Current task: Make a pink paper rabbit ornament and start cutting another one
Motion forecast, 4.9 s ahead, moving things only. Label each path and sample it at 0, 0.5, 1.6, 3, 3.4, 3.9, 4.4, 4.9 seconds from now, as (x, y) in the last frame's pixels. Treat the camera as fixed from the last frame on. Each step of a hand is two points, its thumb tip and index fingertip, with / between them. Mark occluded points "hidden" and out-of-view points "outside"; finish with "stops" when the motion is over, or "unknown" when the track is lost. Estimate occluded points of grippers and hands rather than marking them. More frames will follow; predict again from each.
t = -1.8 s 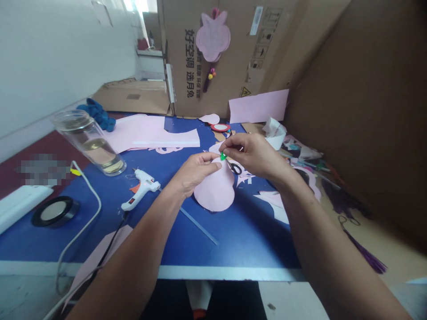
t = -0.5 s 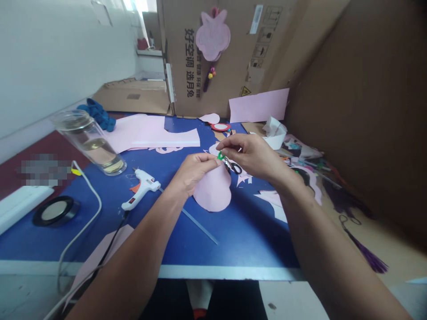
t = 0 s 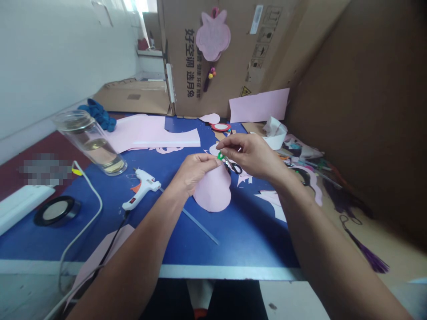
left hand: (224, 163)/(221, 164) (226, 163)/(223, 163) (225, 164)/(221, 158) (219, 164)/(219, 146) (219, 164)/(222, 145) (213, 163)/(219, 147) stops
right hand: (223, 150)/(216, 152) (225, 151)/(217, 151) (225, 151)/(218, 151) (219, 160)/(218, 152) stops

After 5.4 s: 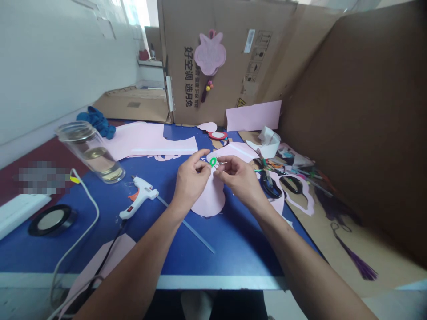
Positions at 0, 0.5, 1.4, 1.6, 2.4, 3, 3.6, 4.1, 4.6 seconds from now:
pink paper rabbit ornament with green loop: (210, 193) (214, 192) (217, 189) (217, 187) (220, 193) (221, 199) stops
left hand: (208, 168)/(211, 152) (208, 166)/(210, 151) (220, 170)/(212, 153) (219, 170)/(211, 152) (224, 174)/(219, 158) (228, 179)/(225, 164) stops
right hand: (215, 172)/(216, 162) (217, 169)/(219, 158) (224, 160)/(225, 153) (234, 156)/(236, 147) (225, 162)/(227, 153) (230, 159)/(230, 154) (221, 166)/(223, 157) (230, 156)/(224, 158) (226, 160)/(223, 157)

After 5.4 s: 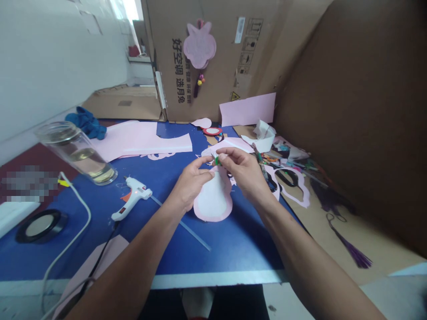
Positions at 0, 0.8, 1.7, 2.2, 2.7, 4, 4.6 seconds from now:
pink paper rabbit ornament with green loop: (213, 195) (216, 193) (216, 190) (216, 190) (216, 190) (210, 172) (195, 163)
left hand: (218, 176)/(216, 160) (221, 178)/(220, 159) (221, 174)/(218, 157) (222, 176)/(218, 158) (221, 175)/(220, 158) (212, 167)/(209, 153) (199, 161)/(195, 144)
right hand: (218, 154)/(216, 154) (214, 164)/(219, 152) (227, 148)/(222, 150) (226, 150)/(221, 151) (222, 151)/(218, 151) (227, 145)/(224, 149) (205, 169)/(207, 167)

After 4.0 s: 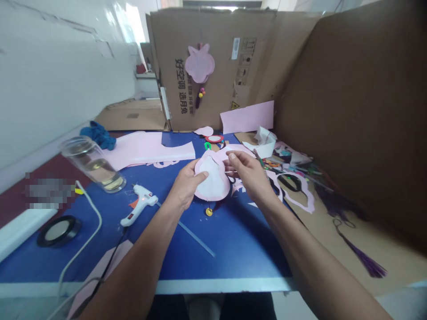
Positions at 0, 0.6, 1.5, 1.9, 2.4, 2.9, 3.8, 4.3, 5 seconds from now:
pink paper rabbit ornament with green loop: (211, 178) (198, 170) (214, 157) (210, 162) (205, 168) (207, 166) (218, 152) stops
left hand: (213, 173)/(211, 160) (201, 167)/(197, 152) (175, 149)/(179, 163) (182, 154)/(182, 155) (200, 160)/(194, 172) (186, 155)/(185, 158) (195, 167)/(191, 166) (193, 175)/(189, 168) (193, 174)/(190, 166)
right hand: (227, 153)/(224, 156) (207, 175)/(209, 173) (222, 162)/(223, 163) (217, 166)/(219, 168) (213, 169)/(215, 171) (215, 168)/(217, 170) (228, 158)/(229, 159) stops

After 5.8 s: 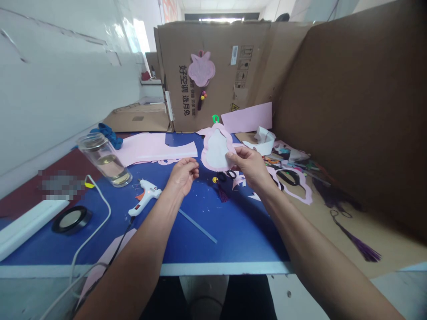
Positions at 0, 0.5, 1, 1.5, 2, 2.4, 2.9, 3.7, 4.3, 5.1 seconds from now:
pink paper rabbit ornament with green loop: (218, 148) (218, 149) (217, 149) (217, 149) (217, 150) (217, 150) (216, 150) (216, 151) (206, 173) (212, 176)
left hand: (199, 166)/(194, 162) (201, 165)/(198, 164) (202, 158)/(197, 166) (200, 166)/(200, 162) (199, 164)/(197, 164) (195, 157)/(196, 164) (199, 165)/(197, 165) (195, 155)/(193, 165) (201, 153)/(199, 158) (211, 159)/(207, 164)
right hand: (226, 154)/(228, 156) (226, 153)/(228, 156) (226, 154)/(228, 156) (226, 154)/(228, 156) (226, 154)/(228, 157) (226, 155)/(227, 157) (225, 154)/(227, 157) (224, 155)/(226, 157) (211, 173)/(214, 172) (213, 165)/(219, 170)

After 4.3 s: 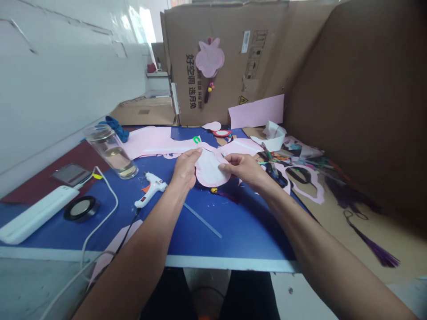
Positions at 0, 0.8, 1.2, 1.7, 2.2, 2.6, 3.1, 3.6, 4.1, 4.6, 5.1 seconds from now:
pink paper rabbit ornament with green loop: (211, 167) (218, 171) (218, 172) (216, 177) (216, 178) (216, 178) (216, 177) (218, 174) (219, 169) (221, 172) (225, 162)
left hand: (207, 146)/(204, 152) (217, 153)/(213, 158) (215, 152)/(209, 155) (211, 149)/(203, 157) (202, 141)/(204, 151) (209, 145)/(208, 153) (210, 145)/(209, 155) (210, 153)/(208, 158) (207, 151)/(207, 157) (211, 153)/(209, 159) (221, 160)/(217, 165)
right hand: (217, 167)/(220, 166) (219, 159)/(226, 165) (219, 162)/(226, 167) (216, 167)/(224, 172) (216, 169)/(224, 173) (217, 169)/(224, 172) (216, 169)/(224, 172) (220, 163)/(223, 166) (225, 159)/(227, 158) (223, 161)/(225, 156) (230, 153)/(233, 150)

